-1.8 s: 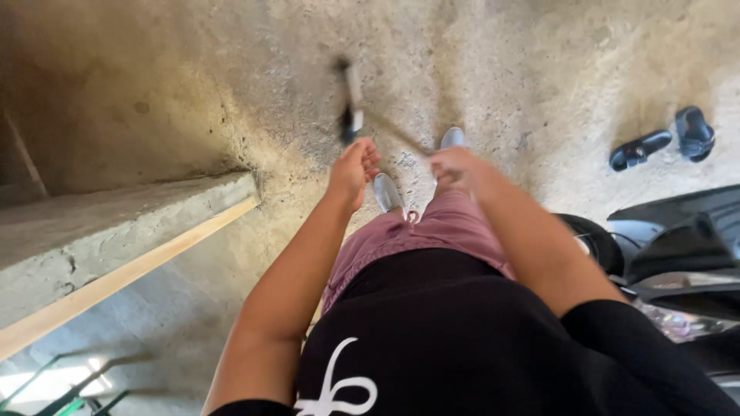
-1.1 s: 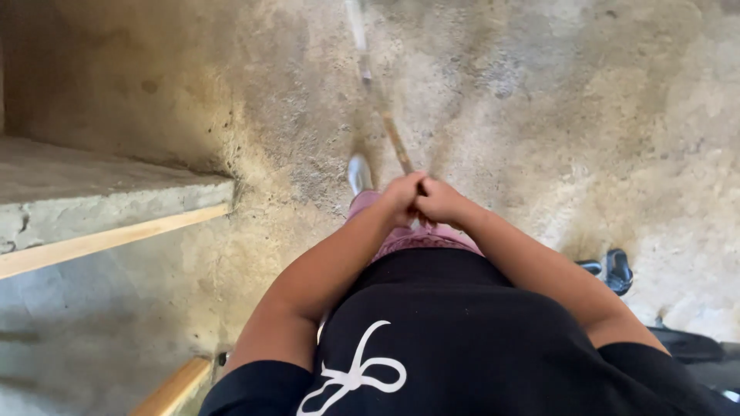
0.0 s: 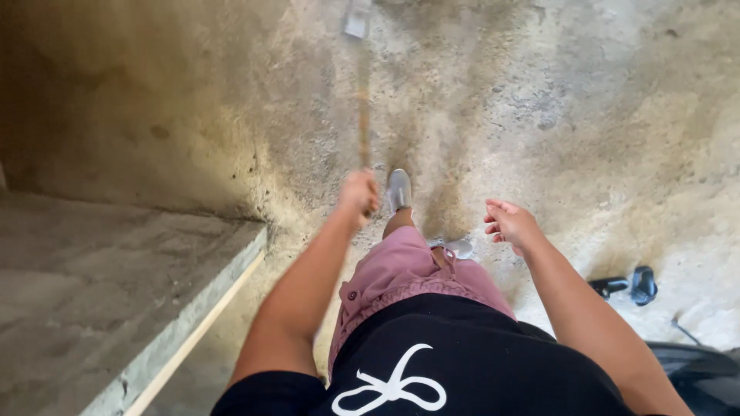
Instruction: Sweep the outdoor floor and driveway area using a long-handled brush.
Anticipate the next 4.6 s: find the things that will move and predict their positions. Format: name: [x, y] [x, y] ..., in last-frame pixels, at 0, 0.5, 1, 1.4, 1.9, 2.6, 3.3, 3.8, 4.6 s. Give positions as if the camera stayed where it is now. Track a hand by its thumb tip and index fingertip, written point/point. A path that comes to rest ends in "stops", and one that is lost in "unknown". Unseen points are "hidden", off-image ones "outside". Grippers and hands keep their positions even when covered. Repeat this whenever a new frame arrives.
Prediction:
long-handled wooden brush with black bristles: [363, 104] [471, 128] [383, 55] [547, 60] [651, 108] outside outside outside outside
left hand: [369, 169]/[374, 177] [462, 195]/[453, 199] [421, 143]/[422, 144] [567, 141]/[554, 150] [648, 196]/[651, 213] [738, 132]/[721, 137] outside outside outside
right hand: [487, 209]/[483, 204] [511, 241]/[506, 238] [555, 227]/[546, 222] [655, 241]/[642, 236] [628, 171]/[616, 175] outside outside outside outside

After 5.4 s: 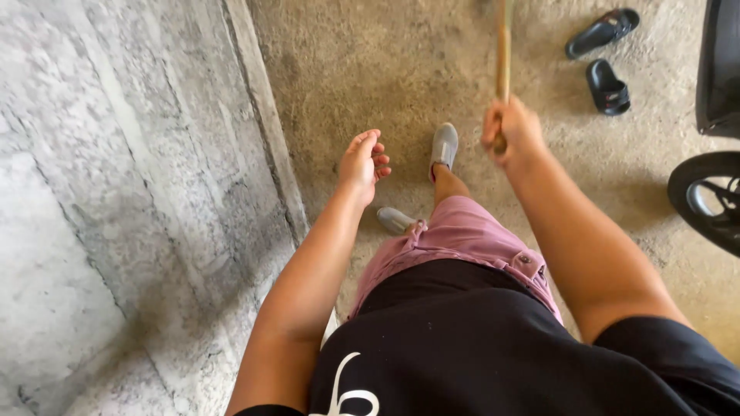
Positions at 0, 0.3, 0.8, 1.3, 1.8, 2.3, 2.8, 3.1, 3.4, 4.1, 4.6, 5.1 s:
long-handled wooden brush with black bristles: [503, 52] [512, 87] outside outside outside outside outside outside outside outside outside outside
left hand: [373, 135]/[378, 134] [381, 97]/[385, 97] [394, 22]/[399, 26] outside outside outside outside outside outside outside outside outside
right hand: [494, 103]/[495, 108] [477, 103]/[485, 105] [537, 31]/[543, 30] outside outside outside outside outside outside outside outside outside

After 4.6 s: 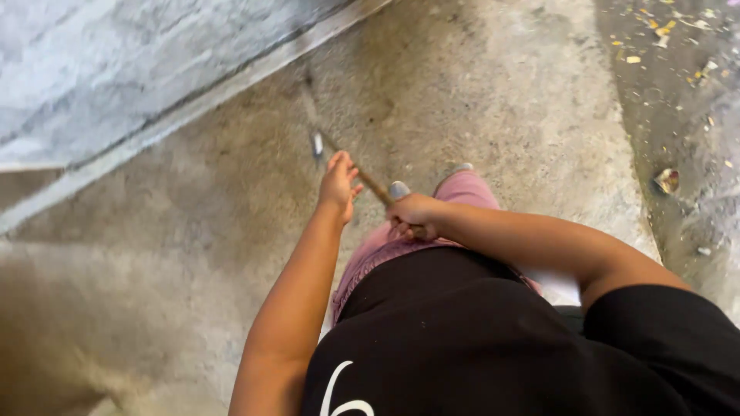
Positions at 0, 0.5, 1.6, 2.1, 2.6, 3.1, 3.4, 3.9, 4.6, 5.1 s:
long-handled wooden brush with black bristles: [361, 173] [410, 149] outside [527, 44] [328, 170] [255, 211] [333, 116] [206, 164] [316, 100] outside
left hand: [345, 156]/[348, 152] [334, 193]/[335, 191] [512, 99]/[508, 105] [548, 76]/[554, 93] [362, 174]/[365, 178] [298, 206]/[303, 203] [372, 154]/[382, 156] [261, 165]/[269, 166] [373, 129]/[376, 128] [426, 62]/[422, 69]
right hand: [388, 212]/[393, 212] [465, 167]/[471, 172] [718, 113]/[722, 113] [570, 91]/[567, 87] [440, 114]/[433, 116] [386, 127]/[388, 129] [372, 124]/[375, 127] [353, 130]/[357, 133] [349, 126]/[354, 134] outside

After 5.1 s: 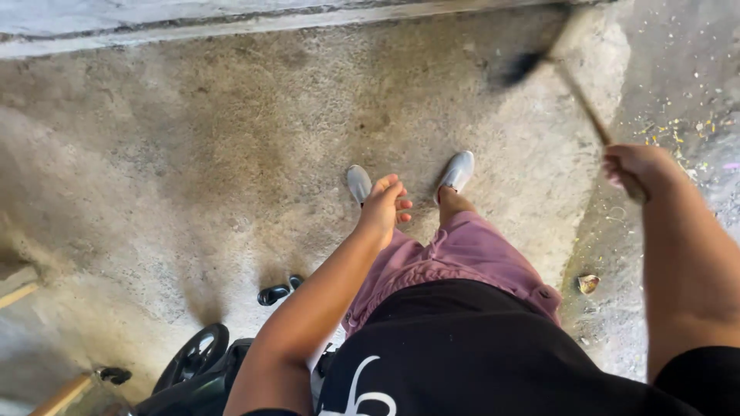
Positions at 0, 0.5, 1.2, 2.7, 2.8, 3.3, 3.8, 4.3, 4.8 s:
long-handled wooden brush with black bristles: [584, 102] [473, 173] [553, 156] [263, 272] [251, 284] [114, 376] outside outside [45, 277]
left hand: [396, 185]/[396, 178] [495, 149]/[486, 142] [500, 149]/[492, 142] [291, 261]/[301, 257] [268, 282]/[275, 277] [155, 364]/[160, 362] outside/[2, 381] outside [74, 280]/[76, 280]
right hand: [594, 147]/[595, 157] [506, 208]/[497, 202] [584, 222]/[576, 207] [286, 295]/[287, 294] [242, 307]/[251, 296] [49, 379]/[100, 310] outside outside outside/[49, 235]

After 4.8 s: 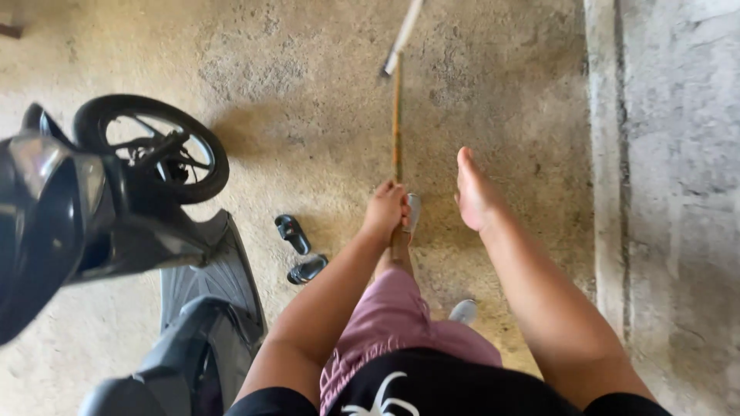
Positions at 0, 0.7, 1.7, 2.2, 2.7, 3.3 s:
long-handled wooden brush with black bristles: [397, 133] [445, 136] [541, 259] [577, 311] [551, 275] outside
left hand: [400, 184]/[402, 188] [438, 195]/[435, 197] [480, 292]/[474, 296] [536, 354]/[530, 358] [510, 344]/[502, 335] [533, 331]/[526, 322]
right hand: [468, 149]/[467, 153] [495, 167]/[493, 185] [550, 305]/[540, 302] [577, 365]/[563, 357] [524, 310]/[524, 307] outside

